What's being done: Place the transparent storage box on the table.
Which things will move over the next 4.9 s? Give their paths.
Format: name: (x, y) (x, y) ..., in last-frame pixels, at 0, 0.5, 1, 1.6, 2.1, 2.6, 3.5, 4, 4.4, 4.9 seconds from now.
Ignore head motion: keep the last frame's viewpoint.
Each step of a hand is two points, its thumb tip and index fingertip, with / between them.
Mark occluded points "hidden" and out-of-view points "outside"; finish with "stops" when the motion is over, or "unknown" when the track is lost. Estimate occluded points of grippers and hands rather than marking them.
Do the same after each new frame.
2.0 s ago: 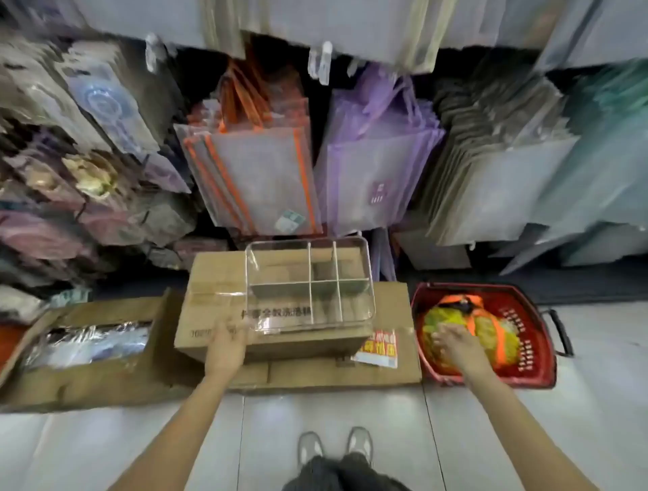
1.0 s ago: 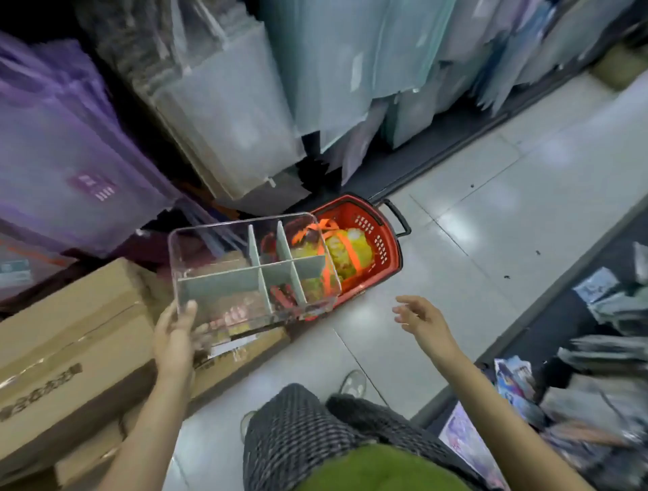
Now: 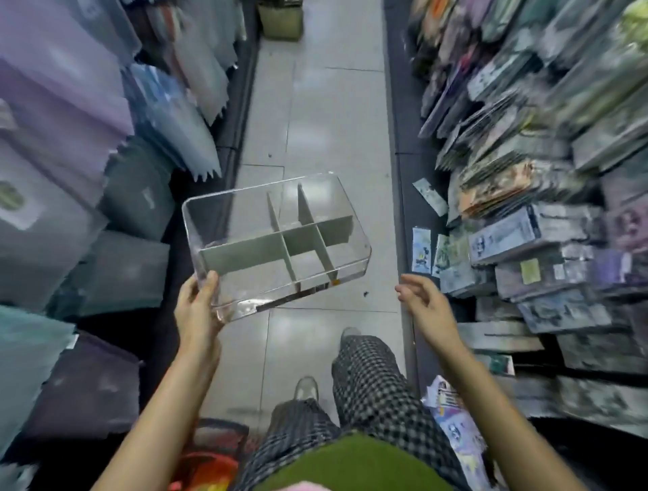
transparent storage box with dividers: (277, 246) (329, 62) outside outside outside outside outside outside outside outside
left hand: (214, 273)/(210, 267) (285, 65)/(280, 68) outside outside outside outside outside outside outside outside
right hand: (400, 289)/(397, 278) (422, 72)/(421, 69) outside outside outside outside outside outside outside outside

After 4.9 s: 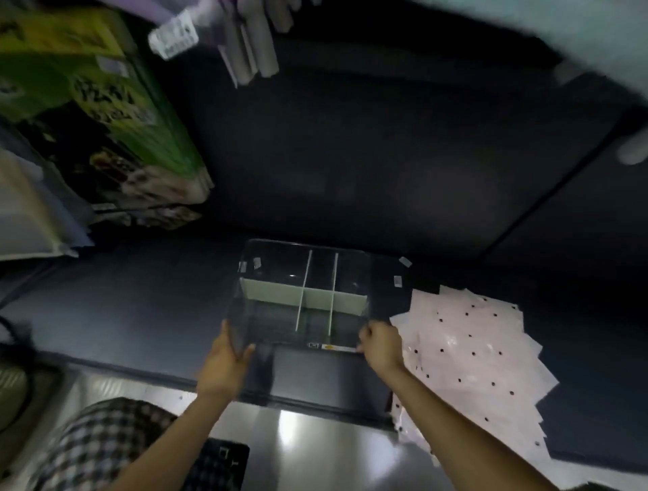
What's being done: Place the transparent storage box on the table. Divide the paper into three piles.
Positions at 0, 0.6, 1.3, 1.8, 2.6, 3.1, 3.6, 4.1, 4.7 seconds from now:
transparent storage box with dividers: (302, 296) (288, 279) (272, 274) stops
large fanned pile of pink dotted bags: (474, 370) (474, 370) (463, 378) (444, 368) (481, 376) (579, 379) (594, 384) stops
small stack of pink dotted bags: hidden hidden hidden hidden hidden (499, 412) (487, 410) (471, 411) (467, 403)
left hand: (254, 343)/(224, 320) (243, 340)/(230, 312) (435, 438)/(431, 401) (434, 450)/(424, 410) (430, 410)/(422, 386) (443, 412)/(439, 375) (427, 408)/(410, 369) (415, 398)/(406, 375) (429, 410)/(413, 372)
right hand: (365, 331)/(362, 345) (342, 322)/(340, 330) (514, 404)/(539, 403) (469, 382)/(480, 376) (526, 399)/(538, 395) (617, 393)/outside (485, 391)/(493, 366) (473, 375)/(467, 369) (461, 375)/(487, 357)

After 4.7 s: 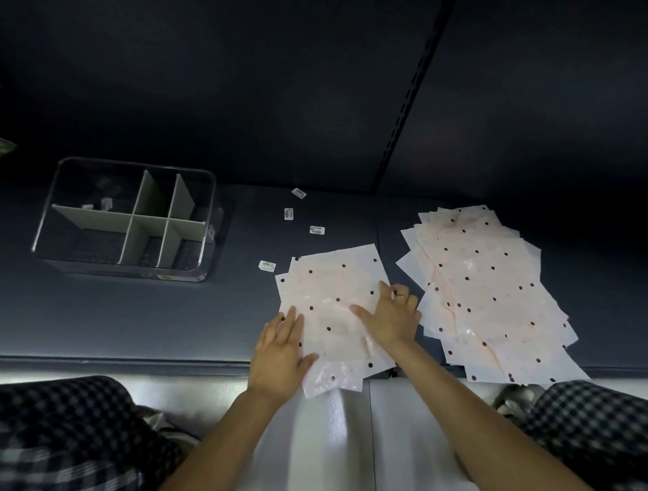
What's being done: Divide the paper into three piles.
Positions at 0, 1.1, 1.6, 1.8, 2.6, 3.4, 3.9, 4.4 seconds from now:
small stack of pink dotted bags: (332, 318) (334, 329) (364, 304) stops
small pink dotted bag: hidden hidden hidden hidden (499, 318) (348, 303) (347, 297) (347, 297)
large pink dotted bag: hidden hidden hidden hidden hidden (488, 307) (404, 294) (268, 279)
left hand: (315, 344)/(298, 307) (302, 327)/(295, 304) (332, 356)/(324, 318) (341, 342)/(331, 308) (357, 316)/(347, 290) (332, 286)/(309, 247) (394, 307)/(379, 275) (237, 270)/(245, 239)
right hand: (354, 303)/(385, 282) (354, 317)/(379, 310) (420, 293)/(433, 282) (461, 303)/(480, 286) (462, 282)/(467, 303) (469, 311)/(477, 299) (407, 288)/(404, 282) (469, 303)/(489, 288)

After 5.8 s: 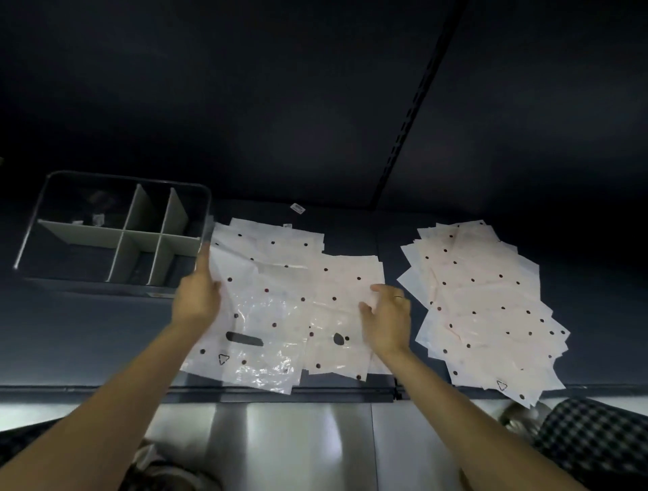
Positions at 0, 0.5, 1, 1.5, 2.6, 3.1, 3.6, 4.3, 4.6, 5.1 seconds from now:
small stack of pink dotted bags: (344, 314) (344, 314) (356, 311) (364, 317) stops
small pink dotted bag: (336, 319) (336, 319) (352, 314) (355, 315) hidden hidden hidden hidden hidden hidden
large pink dotted bag: (253, 309) (243, 302) (235, 304) stops
small pink dotted bag: hidden hidden hidden hidden hidden (458, 329) (358, 330) (360, 320) stops
large pink dotted bag: hidden hidden hidden hidden hidden hidden hidden (485, 323) (484, 321) (364, 315)
left hand: (214, 282)/(199, 240) (272, 316)/(260, 290) (260, 314)/(248, 287) (294, 332)/(283, 297) (319, 326)/(316, 281) (334, 323)/(325, 293) (330, 331)/(317, 301) (349, 348)/(339, 314) (356, 347)/(345, 315) (347, 310)/(337, 293)
right hand: (363, 301)/(372, 286) (358, 309)/(397, 307) (378, 304)/(395, 289) (422, 308)/(440, 281) (462, 324)/(484, 306) (453, 305)/(449, 309) (366, 330)/(361, 316) (482, 333)/(478, 320) (483, 332)/(478, 334) (376, 322)/(373, 315)

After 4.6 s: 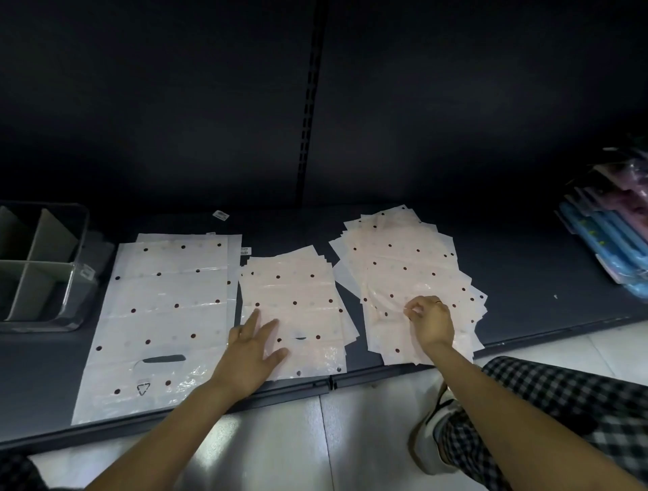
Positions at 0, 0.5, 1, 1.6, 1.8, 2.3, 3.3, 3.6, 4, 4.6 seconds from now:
large pink dotted bag: (410, 299) (283, 313) (179, 320) (161, 319) (161, 319) hidden hidden hidden hidden hidden
large pink dotted bag: hidden hidden hidden (368, 292) (308, 303) (190, 320) (159, 318) hidden hidden hidden
large pink dotted bag: hidden hidden hidden hidden hidden hidden (367, 283) (154, 319) stops
small pink dotted bag: hidden hidden hidden hidden hidden hidden hidden hidden (386, 300) (287, 314)
left hand: (287, 346)/(276, 315) (269, 311)/(260, 296) (147, 324)/(132, 286) (260, 325)/(256, 302) (283, 310)/(278, 304) (127, 329)/(122, 292) (204, 326)/(193, 298) (288, 347)/(292, 316) (284, 357)/(289, 325) (252, 304)/(258, 287)
right hand: (411, 309)/(406, 312) (300, 317)/(297, 311) (399, 311)/(409, 295) (352, 306)/(346, 288) (304, 322)/(293, 302) (369, 309)/(385, 287) (358, 298)/(346, 306) (334, 309)/(354, 283) (389, 291)/(388, 298) (353, 296)/(361, 277)

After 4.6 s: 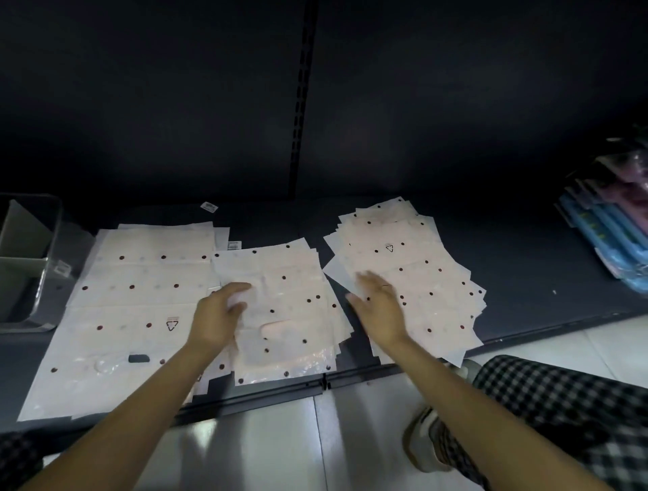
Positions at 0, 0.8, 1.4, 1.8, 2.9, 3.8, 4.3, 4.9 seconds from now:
small pink dotted bag: hidden (348, 261) (289, 310) (287, 316) (287, 316) (287, 316) hidden hidden
large pink dotted bag: hidden hidden hidden (408, 296) (197, 306) (146, 319) stops
small pink dotted bag: hidden hidden hidden hidden hidden (379, 296) (291, 313) (288, 313)
left hand: (242, 302)/(248, 284) (294, 286)/(281, 253) (275, 311)/(275, 295) (241, 323)/(241, 303) (143, 299)/(136, 263) (209, 330)/(210, 307) (253, 324)/(269, 308) (262, 326)/(270, 318)
right hand: (348, 293)/(356, 273) (340, 281)/(338, 269) (374, 311)/(391, 286) (393, 301)/(388, 293) (369, 297)/(379, 276) (384, 288)/(387, 297) (293, 311)/(282, 312) (402, 302)/(397, 293)

